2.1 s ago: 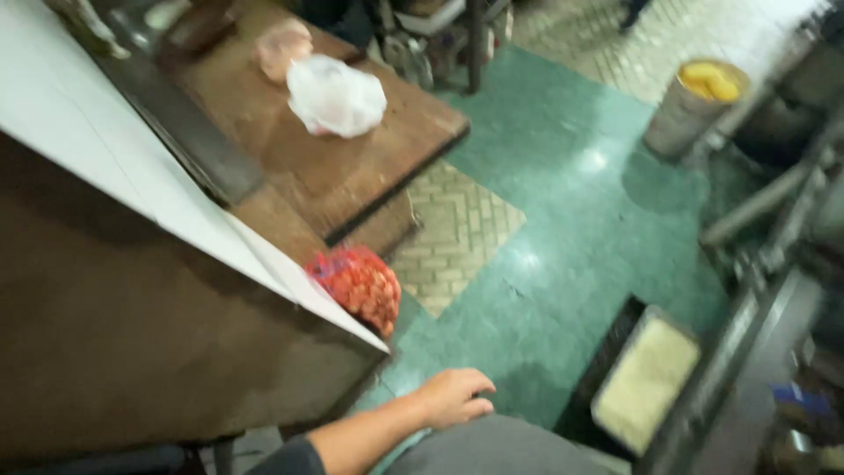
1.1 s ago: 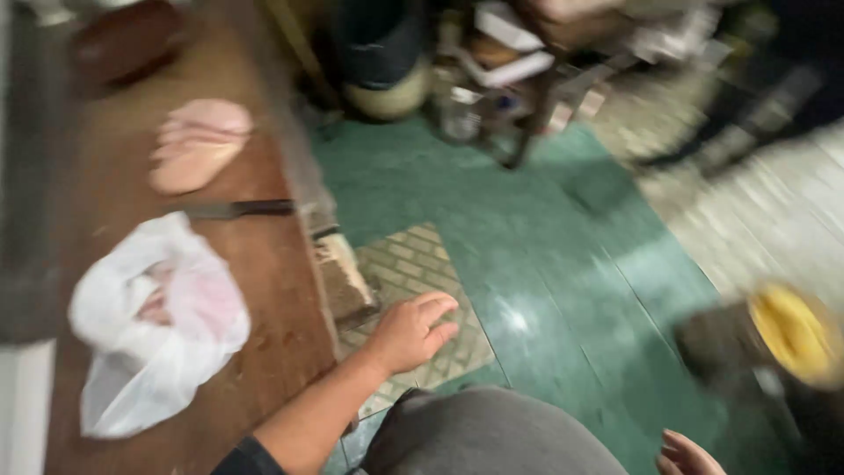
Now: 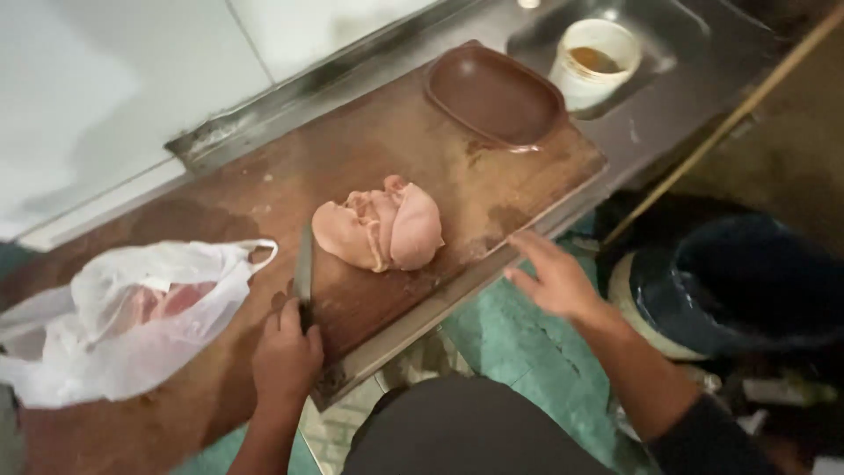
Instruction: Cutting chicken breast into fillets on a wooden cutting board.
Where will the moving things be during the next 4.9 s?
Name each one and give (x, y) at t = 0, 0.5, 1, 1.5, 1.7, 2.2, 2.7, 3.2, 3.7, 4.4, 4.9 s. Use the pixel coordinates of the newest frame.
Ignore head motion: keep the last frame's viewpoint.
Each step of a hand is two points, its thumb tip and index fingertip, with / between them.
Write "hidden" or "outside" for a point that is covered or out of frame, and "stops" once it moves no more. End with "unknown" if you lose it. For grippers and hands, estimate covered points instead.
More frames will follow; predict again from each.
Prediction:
kitchen knife with dark handle: (303, 277) (301, 295) (386, 319) (423, 297) (417, 304) (312, 267) (258, 200) (287, 320) (308, 345) (337, 343) (352, 346)
pale pink chicken breast: (415, 227) (415, 237) (432, 248) (414, 104) (401, 113) (409, 146) (409, 146) (407, 159) (400, 180) (392, 186) (416, 178)
pile of raw chicken pieces: (359, 230) (359, 230) (359, 230) (359, 230) (359, 230) (379, 228) (337, 232) (300, 245) stops
left hand: (324, 326)/(305, 299) (321, 334)/(302, 323) (420, 364)/(388, 354) (433, 352)/(419, 325) (425, 351)/(414, 322) (354, 277)/(347, 273) (311, 235)/(303, 230) (324, 345)/(313, 334) (345, 377)/(335, 358) (371, 378)/(362, 359) (390, 381)/(379, 364)
right hand: (508, 279)/(511, 245) (437, 242)/(398, 220) (455, 240)/(436, 226) (427, 119)/(432, 97) (409, 120)/(417, 99) (392, 217)/(387, 183) (336, 226)/(319, 187) (401, 152)/(410, 137) (404, 181)/(392, 160) (400, 217)/(385, 175) (409, 171)/(393, 155)

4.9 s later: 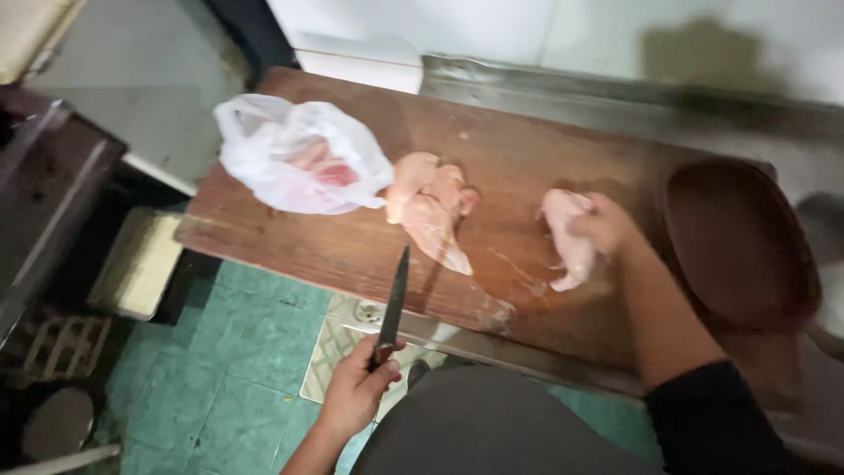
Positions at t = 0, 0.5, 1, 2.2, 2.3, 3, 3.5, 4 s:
kitchen knife with dark handle: (393, 310) (396, 313) (430, 312) (523, 308) (537, 301) (563, 255) (566, 248) (524, 251)
pale pink chicken breast: (568, 235) (565, 266) (577, 269) (586, 267) (587, 267) (587, 265) (592, 268) (584, 263)
left hand: (392, 362)/(397, 342) (393, 364)/(396, 344) (412, 358)/(414, 333) (485, 362)/(497, 323) (495, 356)/(510, 315) (515, 298)/(539, 263) (506, 283)/(535, 256) (486, 289)/(502, 255)
right hand: (568, 224)/(569, 199) (554, 279)/(549, 253) (545, 269)/(549, 250) (568, 298)/(572, 276) (567, 295)/(572, 276) (563, 287)/(564, 262) stops

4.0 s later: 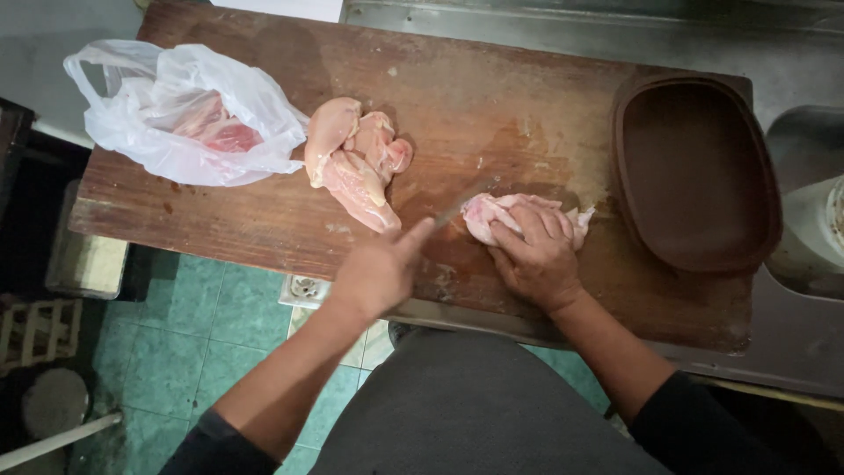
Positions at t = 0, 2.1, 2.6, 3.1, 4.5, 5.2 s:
kitchen knife with dark handle: (451, 214) hidden hidden (424, 221) (300, 241) (424, 288)
pale pink chicken breast: (522, 219) (516, 211) (516, 211) (516, 211) (457, 214) (459, 216)
small chicken scrap: hidden (385, 220) outside hidden hidden hidden
right hand: (490, 245)/(493, 224) (404, 246)/(400, 233) outside (562, 355)/(563, 328) (448, 225)/(464, 199) (473, 213)/(492, 180)

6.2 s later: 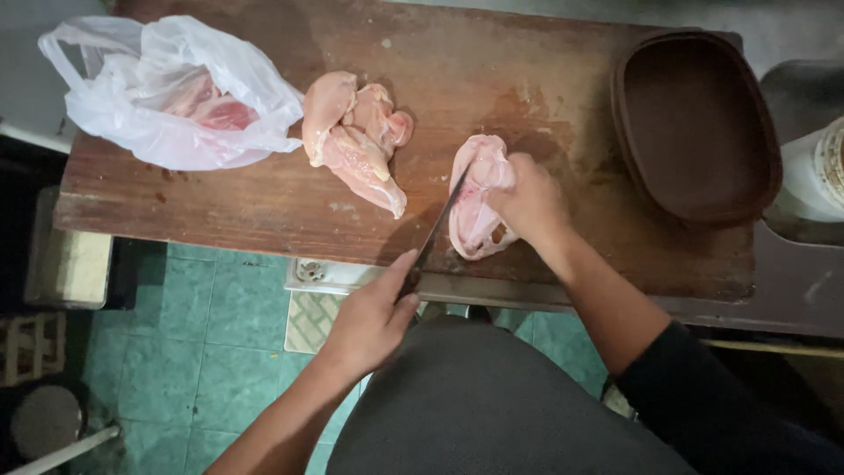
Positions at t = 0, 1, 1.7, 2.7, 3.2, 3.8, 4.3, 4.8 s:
kitchen knife with dark handle: (433, 237) (456, 261) (461, 225) (485, 211) (477, 238) (485, 218) (469, 251) (410, 265)
left hand: (413, 298)/(409, 247) (433, 312)/(437, 259) (449, 288)/(437, 258) (462, 265)/(469, 217) (444, 292)/(457, 242) (456, 276)/(466, 226) (435, 314)/(447, 261) (400, 324)/(396, 264)
right hand: (488, 191)/(518, 148) (511, 184)/(517, 170) (513, 188)/(527, 180) (509, 189)/(514, 179) (510, 187)/(517, 176) (513, 187)/(520, 174) (520, 185)/(533, 156) (494, 248)/(482, 228)

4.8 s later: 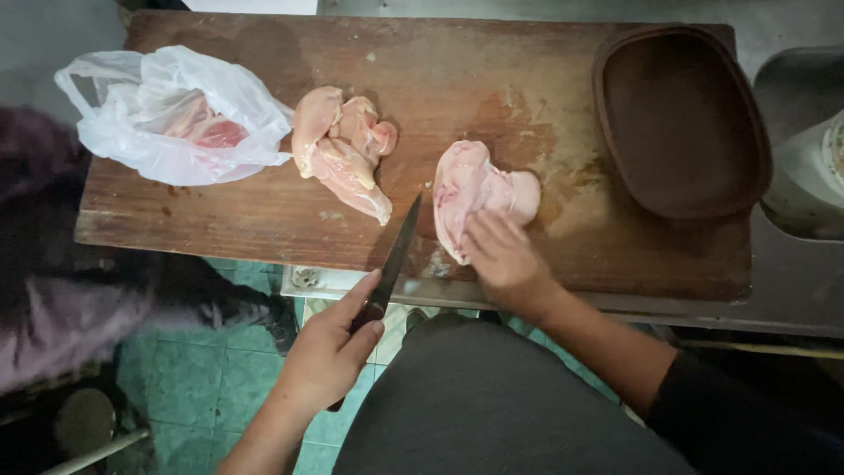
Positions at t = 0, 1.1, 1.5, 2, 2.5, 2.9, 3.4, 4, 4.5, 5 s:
kitchen knife with dark handle: (390, 270) (395, 270) (428, 193) (457, 151) (451, 163) (437, 200) (395, 282) (455, 161) (463, 180) (439, 233)
left hand: (380, 328)/(378, 269) (387, 347)/(369, 289) (403, 254)/(398, 218) (430, 217)/(428, 182) (425, 230)/(426, 196) (421, 243)/(423, 209) (361, 327)/(372, 291) (438, 218)/(435, 184) (442, 231)/(446, 196) (413, 281)/(420, 246)
right hand: (479, 253)/(466, 233) (489, 240)/(489, 204) (469, 237)/(475, 186) (445, 188)/(487, 133) (451, 184)/(491, 130) (454, 180)/(490, 131) (462, 176)/(486, 129) (486, 171)/(497, 162) stops

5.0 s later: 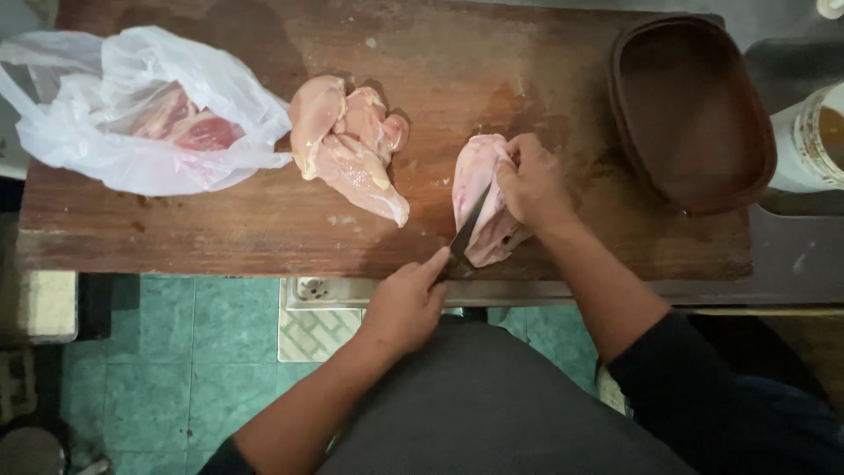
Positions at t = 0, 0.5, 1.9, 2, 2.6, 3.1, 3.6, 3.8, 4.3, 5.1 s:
kitchen knife with dark handle: (464, 235) (435, 225) (446, 318) (436, 334) (507, 201) (427, 321) (462, 283) (481, 264) (470, 291) (447, 294)
thin chicken fillet: hidden hidden hidden hidden hidden hidden (571, 236) (582, 233) (591, 237) (677, 117)
left hand: (440, 287)/(443, 249) (406, 292)/(409, 245) (403, 388)/(415, 339) (391, 399)/(404, 352) (477, 264)/(482, 226) (402, 399)/(410, 354) (432, 363)/(436, 321) (454, 339)/(456, 298) (427, 367)/(444, 319) (421, 373)/(420, 331)
right hand: (504, 163)/(510, 154) (507, 183)/(509, 172) (531, 189)/(533, 162) (535, 191)/(536, 164) (543, 192)/(544, 165) (533, 243)/(506, 218) (583, 247)/(566, 238) (588, 231)/(577, 227) (606, 237)/(591, 234) (712, 76)/(708, 53)

